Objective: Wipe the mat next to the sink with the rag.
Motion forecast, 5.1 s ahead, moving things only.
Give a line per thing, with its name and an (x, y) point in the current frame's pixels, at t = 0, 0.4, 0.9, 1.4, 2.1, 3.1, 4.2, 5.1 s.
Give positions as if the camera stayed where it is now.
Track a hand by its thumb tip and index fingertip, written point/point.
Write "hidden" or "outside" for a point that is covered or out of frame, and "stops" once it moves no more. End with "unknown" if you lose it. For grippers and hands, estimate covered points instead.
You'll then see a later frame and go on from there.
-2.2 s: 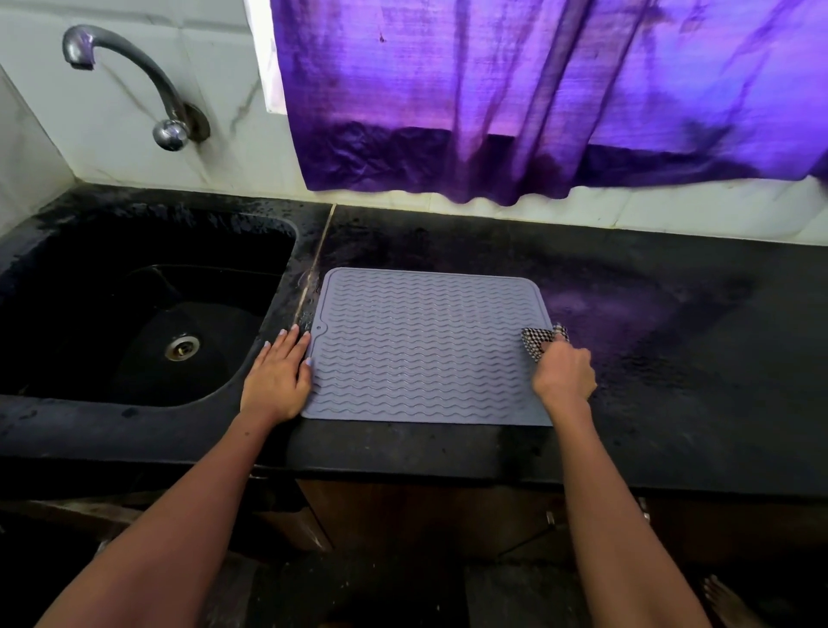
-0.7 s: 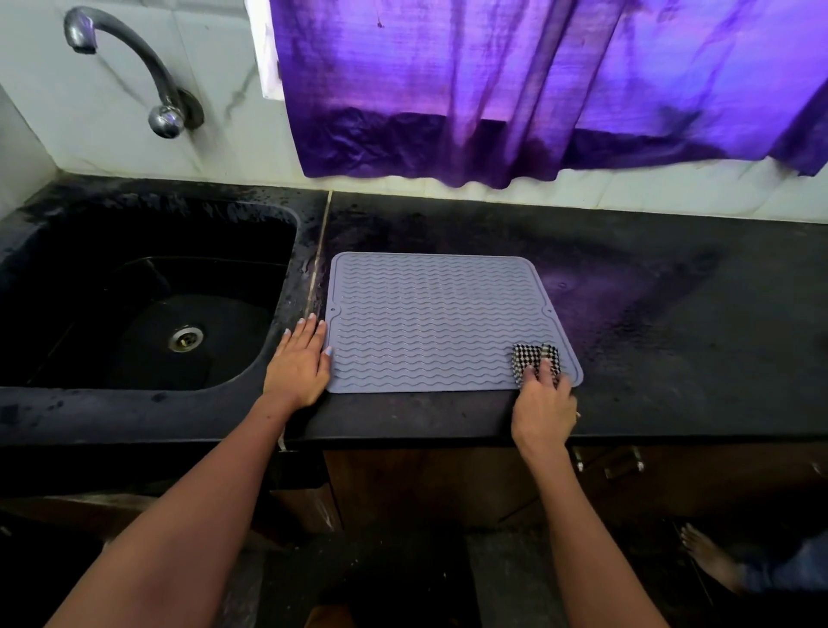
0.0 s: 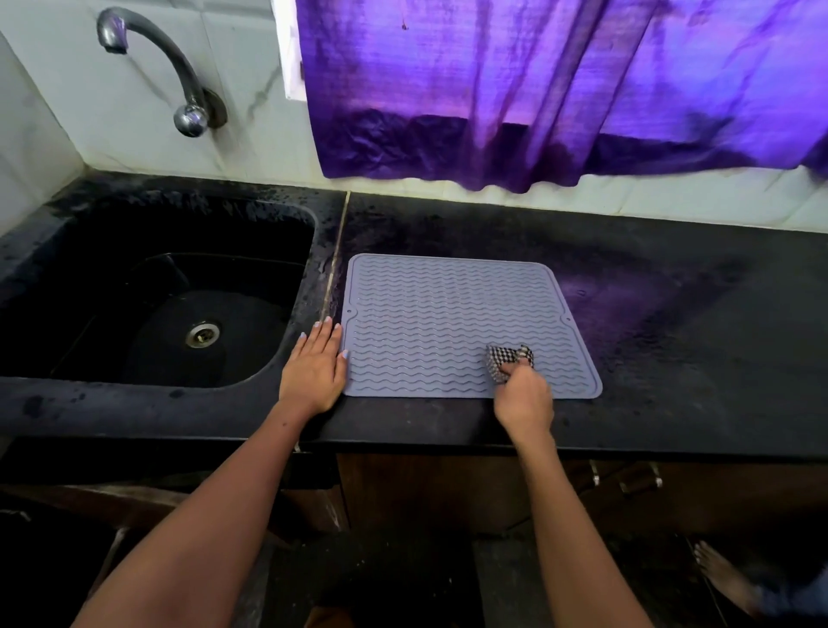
black and white checkered rag: (508, 360) (463, 355) (407, 350) (366, 349) (376, 326) (433, 326) (482, 325) (545, 326)
right hand: (508, 382)/(506, 362) (466, 380)/(465, 356) (413, 380)/(407, 349) (366, 374)/(365, 348) (379, 355)/(375, 328) (444, 347)/(438, 333) (496, 338)/(495, 332) (550, 347)/(547, 329)

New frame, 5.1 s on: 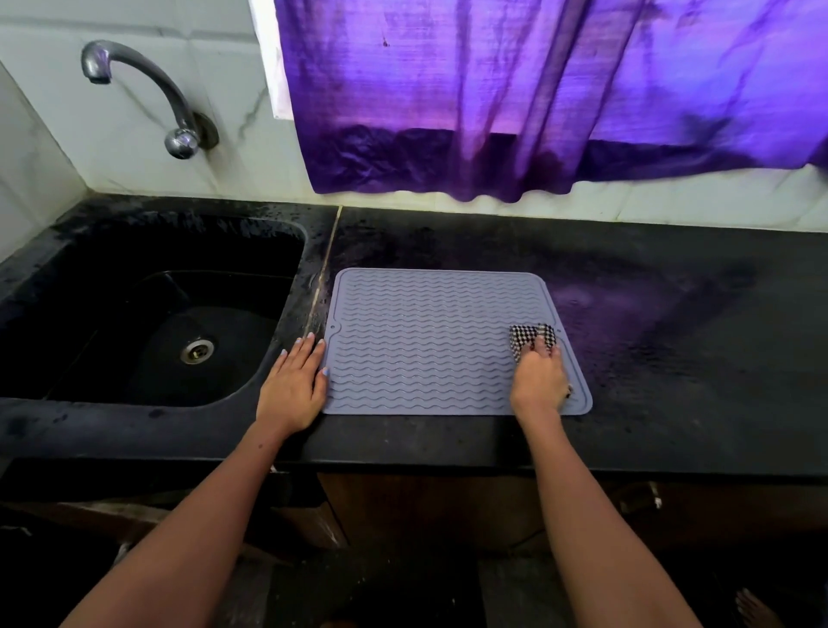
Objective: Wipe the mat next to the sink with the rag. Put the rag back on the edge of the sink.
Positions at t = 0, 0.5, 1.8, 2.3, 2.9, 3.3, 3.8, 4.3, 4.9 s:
black and white checkered rag: (532, 339) (555, 340) (577, 371) (526, 365) (431, 305) (244, 257) (82, 227) (78, 199) (88, 189)
left hand: (324, 369)/(318, 340) (324, 369)/(318, 341) (324, 369)/(317, 341) (324, 366)/(317, 339) (336, 335)/(343, 348) (241, 269)/(235, 261) (86, 235)/(60, 222) (82, 213)/(69, 205) (90, 205)/(76, 185)
right hand: (536, 361)/(534, 342) (564, 355)/(566, 346) (564, 401)/(574, 374) (520, 394)/(526, 368) (436, 317)/(436, 291) (258, 267)/(250, 253) (102, 241)/(97, 235) (97, 206)/(105, 200) (108, 200)/(108, 193)

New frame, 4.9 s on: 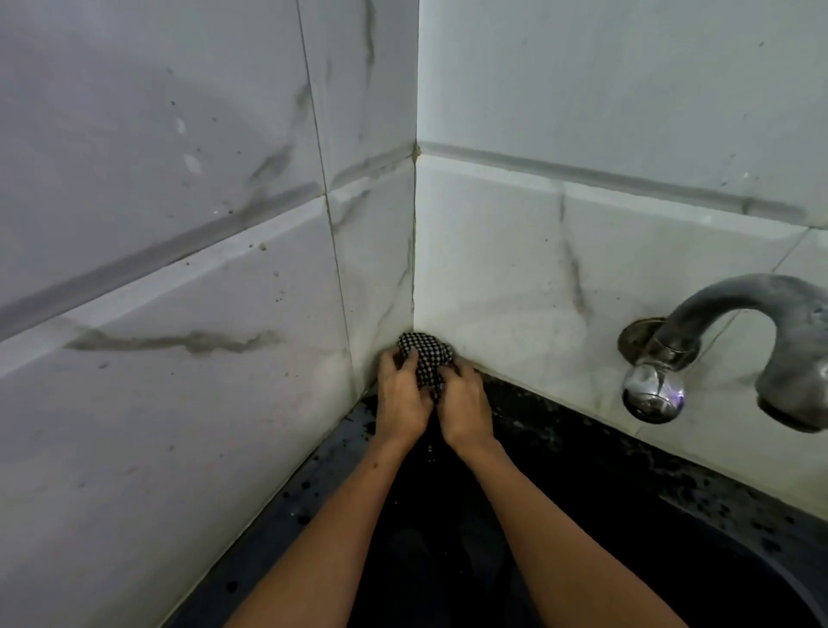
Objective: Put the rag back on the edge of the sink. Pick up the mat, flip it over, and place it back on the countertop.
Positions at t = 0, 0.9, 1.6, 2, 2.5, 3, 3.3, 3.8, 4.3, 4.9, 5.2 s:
black and white checkered rag: (426, 359) (434, 377) stops
left hand: (421, 385)/(412, 347) (635, 587)/(617, 540) outside outside outside outside unknown
right hand: (444, 381)/(441, 362) (760, 588)/(726, 535) unknown

